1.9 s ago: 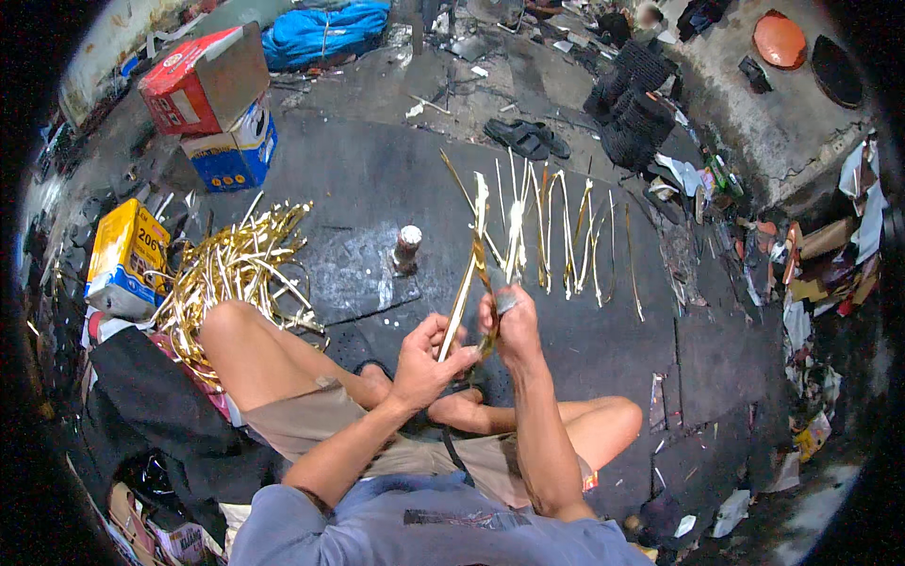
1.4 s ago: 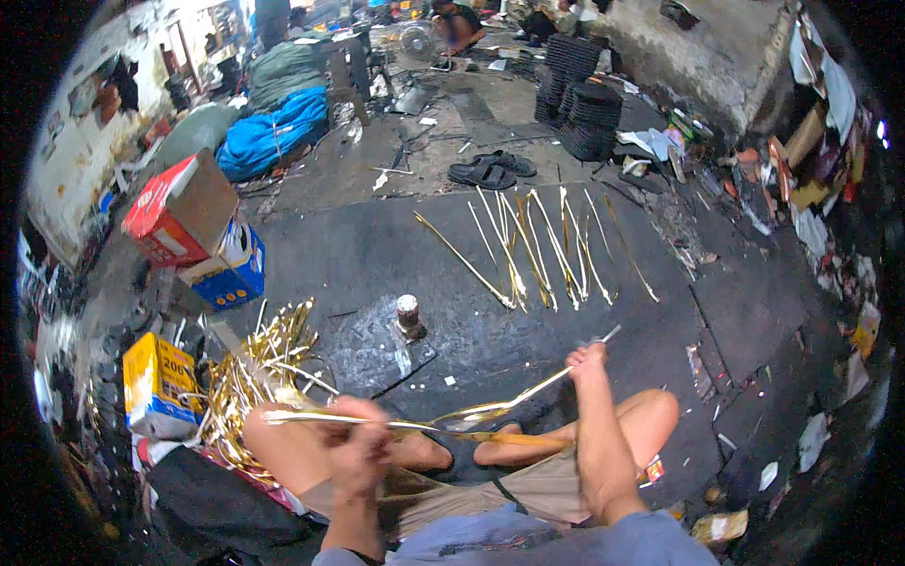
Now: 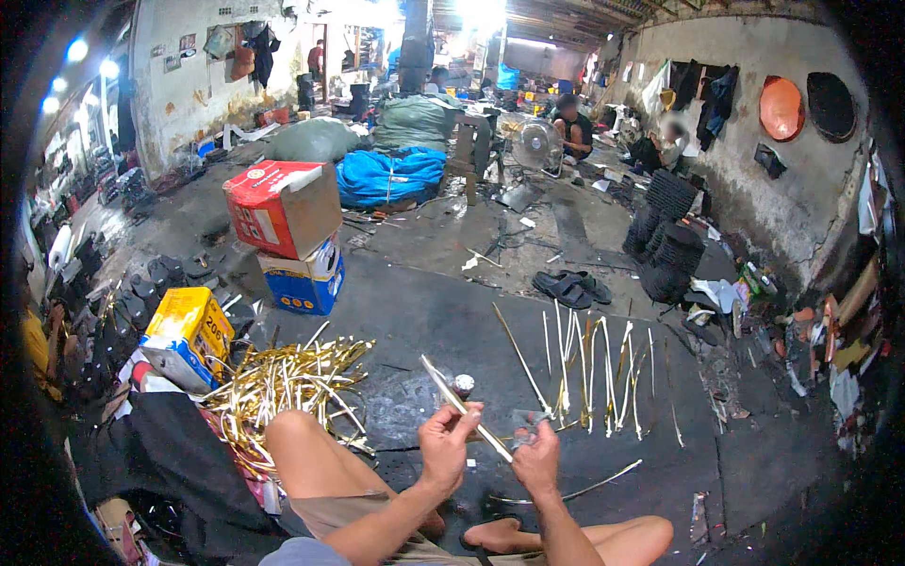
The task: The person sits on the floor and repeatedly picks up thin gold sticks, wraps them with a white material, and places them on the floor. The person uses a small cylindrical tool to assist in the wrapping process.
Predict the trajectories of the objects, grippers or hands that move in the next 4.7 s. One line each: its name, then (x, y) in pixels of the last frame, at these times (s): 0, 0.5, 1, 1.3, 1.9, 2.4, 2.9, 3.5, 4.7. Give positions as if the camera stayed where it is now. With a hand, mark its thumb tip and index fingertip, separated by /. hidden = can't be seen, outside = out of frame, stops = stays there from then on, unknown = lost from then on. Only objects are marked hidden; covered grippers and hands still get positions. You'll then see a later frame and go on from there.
gold and white strip: (465, 409) (492, 458) (488, 481) (480, 505) (489, 482) (444, 470) (451, 493) (474, 482) (472, 472)
gold and white strip: hidden (531, 424) (531, 424) (531, 424) (531, 424) (531, 424) (531, 424) (579, 416) (514, 456)
left hand: (472, 412)/(475, 405) (486, 445)/(485, 430) (489, 463)/(491, 458) (484, 482)/(486, 474) (482, 440)/(483, 440) (386, 364)/(384, 366) (420, 423)/(415, 409) (490, 470)/(498, 461) (493, 453)/(494, 447)
right hand: (516, 438)/(518, 421) (507, 471)/(503, 456) (503, 493)/(516, 479) (501, 514)/(509, 494) (511, 508)/(526, 502) (519, 548)/(525, 539) (509, 557)/(513, 553) (540, 532)/(554, 513) (508, 481)/(517, 473)

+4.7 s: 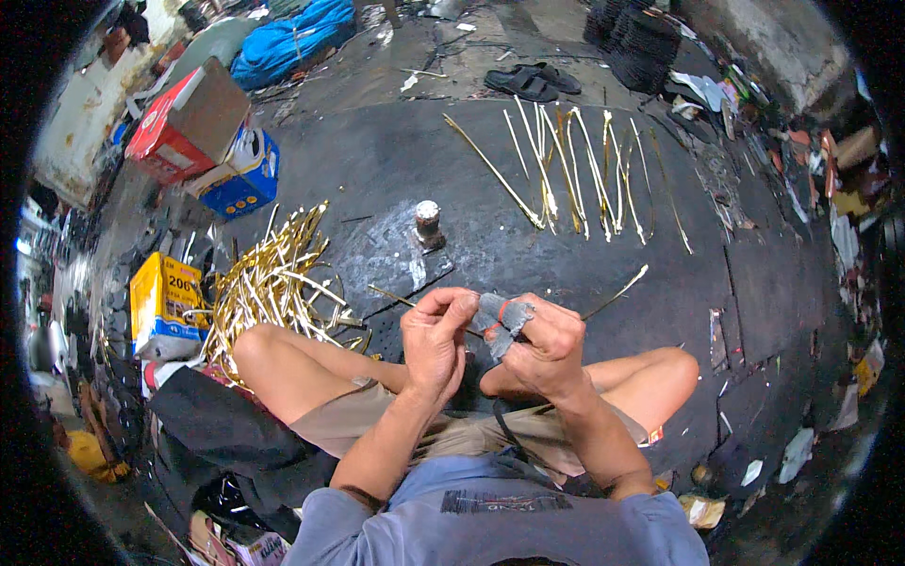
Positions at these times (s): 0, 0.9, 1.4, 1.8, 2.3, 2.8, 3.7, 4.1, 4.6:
gold and white strip: (474, 323) (446, 344) (477, 363) (486, 377) hidden hidden hidden hidden hidden
gold and white strip: (601, 306) (601, 306) (580, 304) (561, 280) (489, 316) (430, 312) (476, 320) (494, 336) (468, 341)
gold and white strip: (493, 170) (493, 170) (493, 170) (493, 170) (493, 170) (493, 170) (493, 170) (491, 177) (530, 283)
gold and white strip: hidden hidden hidden hidden hidden hidden (500, 171) (494, 178) (534, 278)
left hand: (468, 303)/(468, 294) (356, 253)/(346, 263) (498, 332)/(499, 328) (509, 306)/(503, 296) (496, 314)/(497, 300) (376, 235)/(378, 241) (505, 253)/(505, 244) (525, 231)/(526, 228) (571, 325)/(570, 318)
right hand: (493, 338)/(502, 326) (536, 427)/(539, 422) (545, 394)/(549, 380) (520, 333)/(525, 304) (511, 337)/(522, 326) (499, 374)/(503, 361) (523, 399)/(534, 389) (527, 382)/(537, 366) (592, 288)/(607, 285)

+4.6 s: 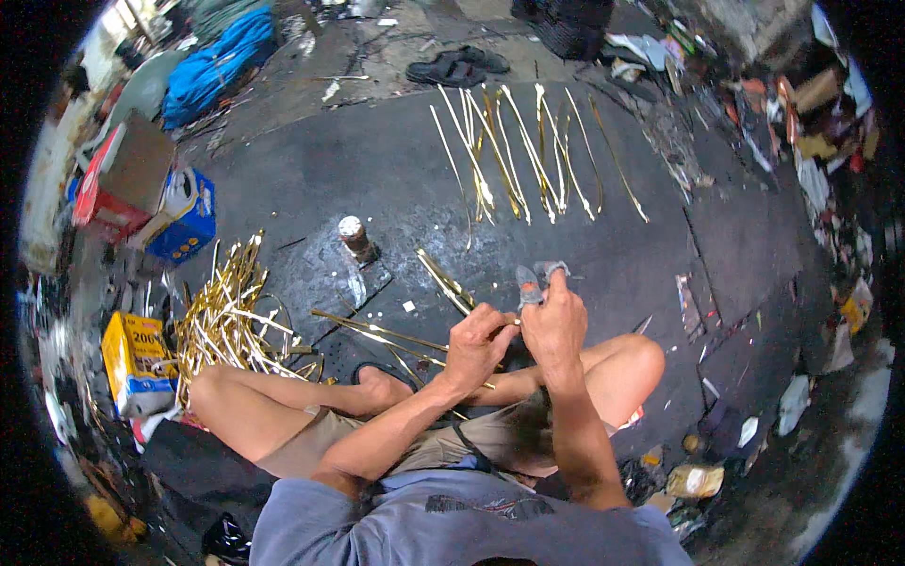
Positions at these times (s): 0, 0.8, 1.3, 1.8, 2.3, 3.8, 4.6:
gold and white strip: (455, 294) (295, 238) (248, 294) (417, 334) (405, 349) (386, 341) (386, 341)
gold and white strip: (458, 289) (513, 293) (521, 315) (539, 374) (539, 374) (496, 316) (441, 343)
left hand: (511, 329)/(509, 322) (136, 232)/(140, 226) (376, 311)/(382, 294) (400, 327)/(393, 305) (386, 324)/(386, 323) (473, 310)/(474, 301) (430, 332)/(432, 325)
right hand: (529, 287)/(546, 279) (614, 295)/(617, 290) (464, 312)/(466, 255) (421, 361)/(428, 341) (431, 380)/(435, 360) (510, 341)/(519, 313) (446, 359)/(452, 345)

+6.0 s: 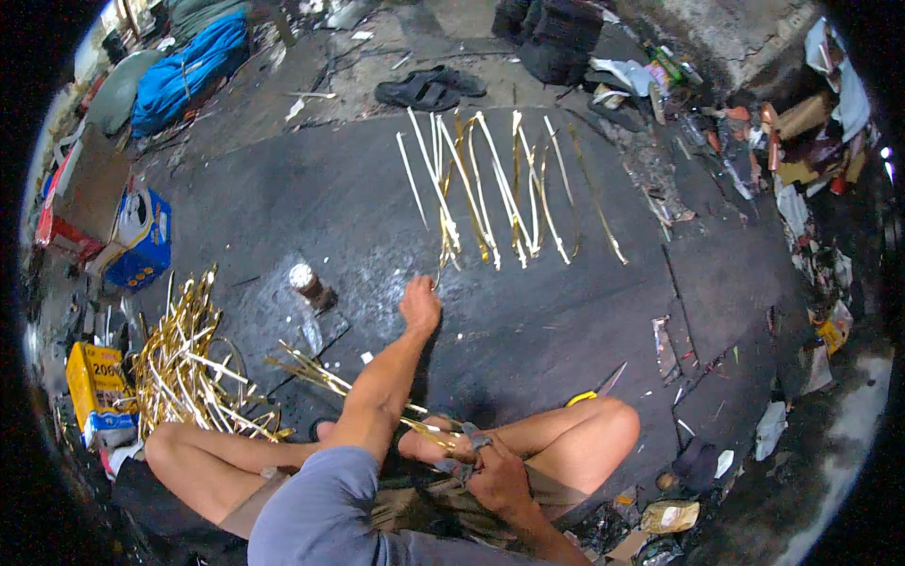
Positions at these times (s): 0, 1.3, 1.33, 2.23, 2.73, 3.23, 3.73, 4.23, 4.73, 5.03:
gold and white strip: (420, 209) (336, 461) (329, 458) (389, 388) hidden hidden hidden hidden hidden hidden
gold and white strip: (431, 173) (431, 173) (431, 173) (431, 173) (424, 181) (470, 420) (416, 446) (337, 424) (348, 424) (370, 416)
left hand: (439, 291)/(431, 285) (331, 387)/(332, 386) (312, 372)/(314, 372) (369, 300)/(362, 295) (453, 248)/(459, 242) (448, 396)/(445, 381) (391, 415)/(392, 402) (269, 351)/(273, 351) (239, 303)/(239, 315) (252, 318)/(241, 331)
right hand: (469, 467)/(472, 451) (393, 466)/(406, 460) (397, 469)/(408, 461) (451, 469)/(460, 458) (452, 448)/(459, 436) (457, 426)/(464, 410) (411, 448)/(417, 439) (399, 475)/(411, 465) (465, 501)/(474, 494) (464, 480)/(468, 473)

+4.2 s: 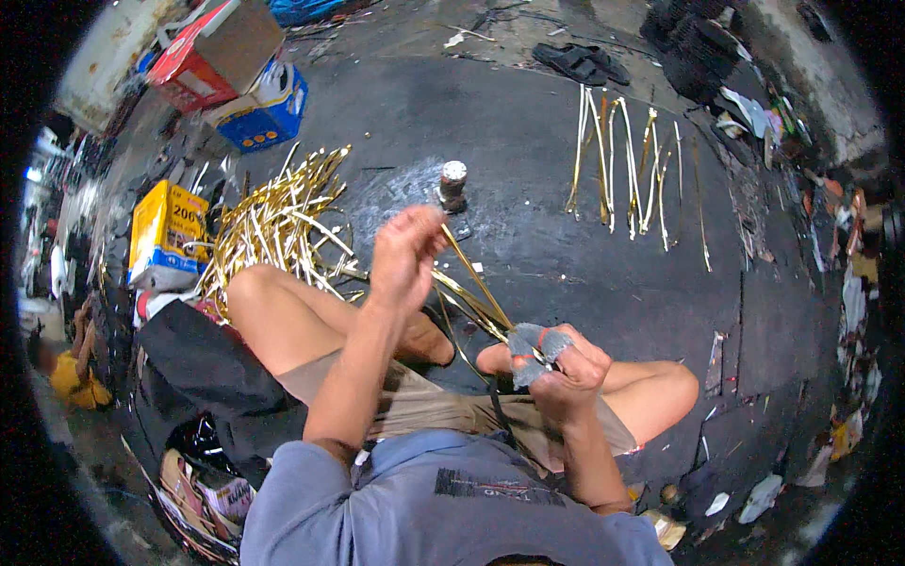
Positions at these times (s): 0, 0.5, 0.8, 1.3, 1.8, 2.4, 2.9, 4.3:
gold and white strip: (484, 287) (457, 311) (494, 301) (537, 295) hidden hidden hidden hidden
gold and white strip: (578, 146) (578, 146) (578, 146) (580, 142) (615, 232) (445, 146) (514, 285) (447, 320)
gold and white strip: hidden hidden hidden (570, 148) (607, 241) (563, 301) (581, 334) (581, 334)
gold and white strip: hidden hidden hidden hidden (602, 240) (478, 244) (583, 339) (583, 339)
left hand: (430, 211)/(432, 213) (365, 185)/(362, 195) (372, 203)/(355, 212) (572, 217)/(574, 213) (614, 209)/(611, 209) (342, 140)/(351, 126) (509, 265)/(502, 254) (354, 189)/(351, 198)
right hand: (513, 356)/(532, 346) (541, 413)/(552, 408) (537, 399)/(544, 393) (546, 363)/(558, 352) (621, 337)/(641, 326) (677, 290)/(692, 284) (514, 308)/(529, 262) (529, 426)/(538, 417)

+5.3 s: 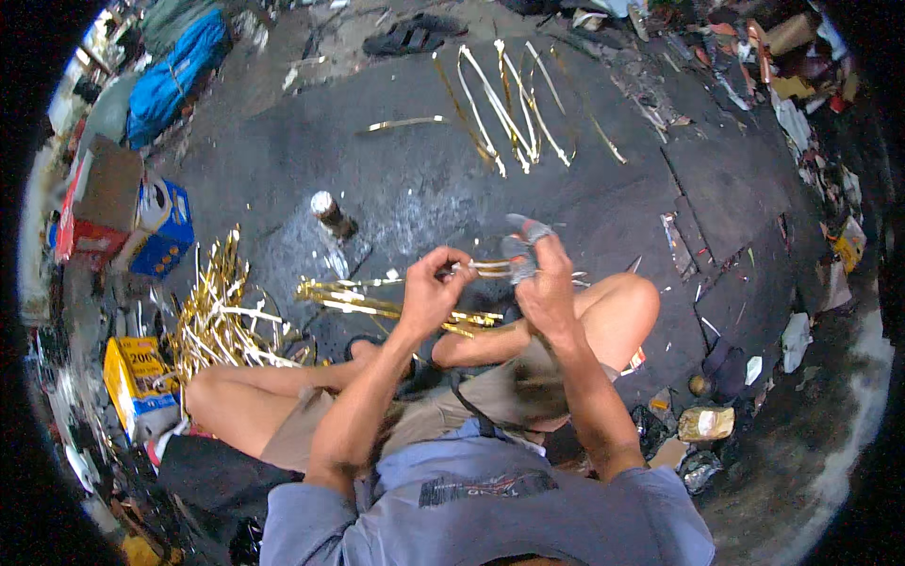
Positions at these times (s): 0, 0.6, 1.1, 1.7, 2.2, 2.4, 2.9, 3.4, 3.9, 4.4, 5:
gold and white strip: (491, 265) (243, 302) (380, 266) (394, 270) (377, 290) (362, 290) (387, 339) (457, 345) hidden hidden hidden
gold and white strip: (492, 273) (452, 229) (550, 255) (550, 255) (550, 255) (550, 255) (550, 255) (499, 259) (478, 239) (439, 325) (370, 319)
left hand: (468, 271)/(464, 268) (137, 336)/(129, 324) (348, 269)/(342, 263) (359, 283)/(357, 266) (307, 275)/(310, 271) (264, 257)/(267, 255) (279, 268)/(279, 275) (439, 291)/(435, 282) (418, 233)/(415, 228) (422, 318)/(423, 298) (384, 314)/(373, 289)
right hand: (515, 254)/(517, 228) (577, 163)/(581, 170) (385, 285)/(372, 229) (387, 313)/(403, 292) (391, 346)/(394, 328) (418, 360)/(424, 344) (499, 402)/(506, 389) (504, 383)/(501, 371) (514, 363)/(507, 338) (448, 336)/(443, 286) (410, 345)/(414, 325)

